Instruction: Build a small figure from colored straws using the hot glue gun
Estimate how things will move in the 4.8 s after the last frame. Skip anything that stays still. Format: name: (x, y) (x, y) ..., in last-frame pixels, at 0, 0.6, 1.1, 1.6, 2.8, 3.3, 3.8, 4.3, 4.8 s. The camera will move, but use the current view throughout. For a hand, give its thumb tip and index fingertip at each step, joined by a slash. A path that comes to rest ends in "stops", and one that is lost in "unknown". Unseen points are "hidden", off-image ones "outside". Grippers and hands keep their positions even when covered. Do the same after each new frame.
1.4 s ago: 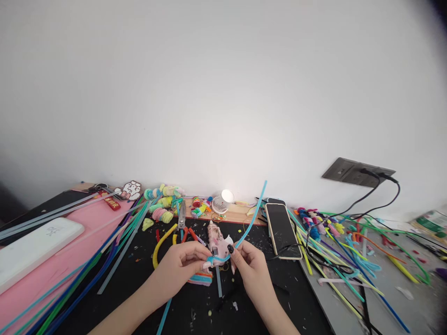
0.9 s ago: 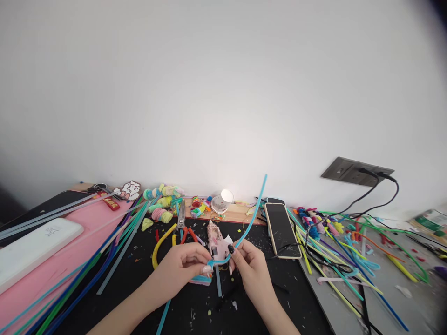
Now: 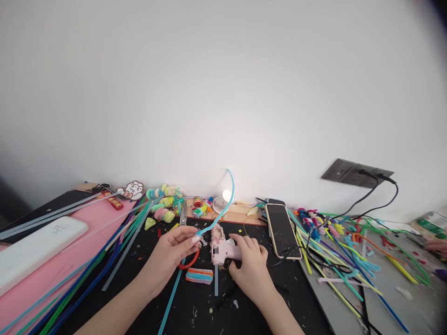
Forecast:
pink hot glue gun: (223, 248) (232, 250) (233, 252) (232, 252) (229, 256) (230, 256) (231, 254) (231, 255) (228, 258)
right hand: (239, 263)/(229, 240) (226, 256)/(229, 262) (226, 258)/(231, 266) (226, 258)/(232, 267) (226, 263)/(232, 270) (226, 262)/(229, 267) (229, 261)/(233, 268) (227, 261)/(230, 267) (226, 264)/(228, 267)

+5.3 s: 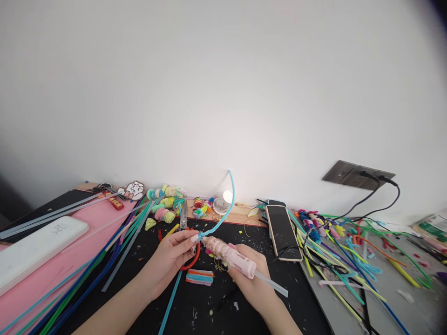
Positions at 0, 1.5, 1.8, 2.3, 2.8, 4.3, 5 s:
light blue pipe cleaner: (226, 215) (258, 238) (261, 235) (257, 238) (254, 241) (256, 258) (255, 272)
left hand: (198, 237)/(198, 234) (208, 260)/(216, 261) (204, 246)/(204, 248) (208, 252)/(206, 267) (215, 269)/(212, 285) (208, 247)/(194, 262) (209, 250)/(198, 267)
right hand: (230, 262)/(231, 269) (240, 241)/(241, 250) (241, 242)/(241, 251) (237, 244)/(239, 254) (233, 250)/(235, 259) (219, 265)/(224, 286) (211, 275)/(208, 296)

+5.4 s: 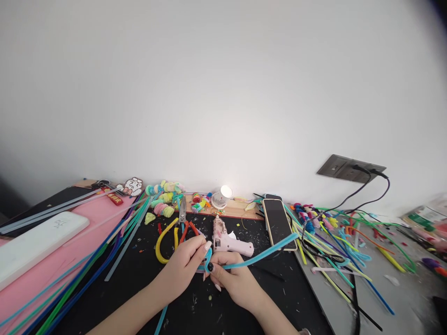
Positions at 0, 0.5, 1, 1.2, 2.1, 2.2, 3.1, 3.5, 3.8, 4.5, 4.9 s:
light blue pipe cleaner: (253, 261) (252, 260) (256, 261) (256, 262) (255, 234) (247, 227) (252, 226) (253, 226) (248, 225) stops
left hand: (208, 242)/(196, 258) (208, 242)/(197, 258) (208, 241)/(198, 256) (208, 241)/(198, 257) (209, 240)/(197, 257) (210, 241)/(200, 259) (206, 240)/(215, 249) (205, 240)/(210, 238) (210, 253)/(214, 246) (210, 255)/(216, 251) (209, 255)/(216, 253)
right hand: (209, 263)/(206, 284) (208, 261)/(207, 281) (208, 261)/(208, 279) (209, 262)/(208, 282) (222, 244)/(223, 261) (225, 240)/(226, 258) (225, 241)/(228, 259) (228, 238)/(231, 255) (224, 241)/(228, 261) (226, 243)/(231, 259) (225, 245)/(231, 261)

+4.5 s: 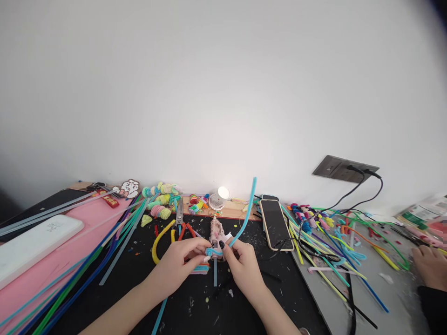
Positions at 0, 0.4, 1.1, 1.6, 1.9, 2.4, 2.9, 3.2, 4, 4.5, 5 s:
light blue pipe cleaner: (243, 228) (242, 228) (241, 228) (241, 226) (240, 221) (216, 204) (211, 202) (200, 194) (207, 201) stops
pink hot glue gun: (219, 236) (219, 236) (219, 236) (219, 236) (219, 236) (222, 242) (232, 236) (235, 233) (228, 239) stops
left hand: (206, 256)/(213, 252) (206, 256)/(213, 254) (208, 254)/(211, 251) (209, 256)/(212, 254) (208, 251)/(209, 248) (197, 233)/(197, 230) (191, 229)/(190, 225) (189, 227)/(187, 224) (195, 233)/(190, 231) stops
right hand: (223, 244)/(228, 260) (222, 246)/(228, 263) (220, 249)/(222, 264) (220, 247)/(222, 264) (225, 242)/(224, 253) (233, 255)/(228, 234) (226, 244)/(224, 243) (228, 242)/(223, 233) (222, 248)/(217, 235) stops

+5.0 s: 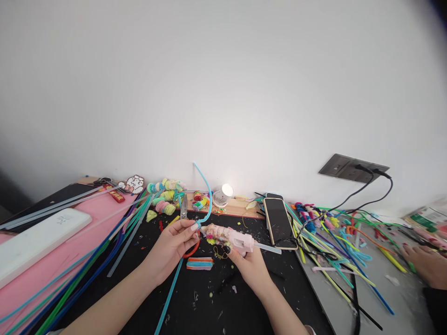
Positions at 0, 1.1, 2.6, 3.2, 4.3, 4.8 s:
light blue pipe cleaner: (211, 196) (211, 195) (252, 230) (261, 245) (255, 228) (250, 225)
left hand: (198, 226)/(194, 225) (196, 225)/(194, 224) (211, 245)/(204, 249) (210, 241)/(203, 243) (210, 242)/(212, 246) (212, 258)/(213, 257)
right hand: (225, 246)/(220, 235) (236, 245)/(231, 231) (224, 248)/(228, 257) (219, 249)/(223, 262) (229, 238)/(228, 252) (228, 240)/(232, 257)

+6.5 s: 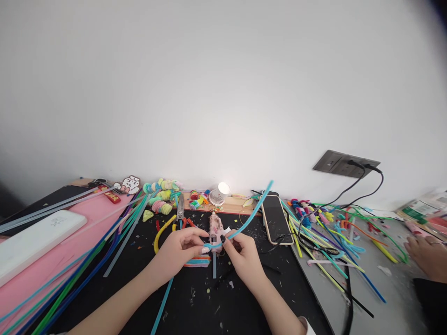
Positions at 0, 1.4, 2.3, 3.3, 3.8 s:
light blue pipe cleaner: (245, 224) (258, 263) (270, 265) (259, 232) (239, 221)
left hand: (205, 248)/(209, 239) (207, 236)/(204, 232) (209, 239)/(208, 232) (211, 249)/(211, 245) (213, 253)/(212, 252)
right hand: (223, 238)/(222, 251) (217, 251)/(218, 262) (222, 239)/(224, 253) (224, 237)/(227, 252) (227, 233)/(229, 248)

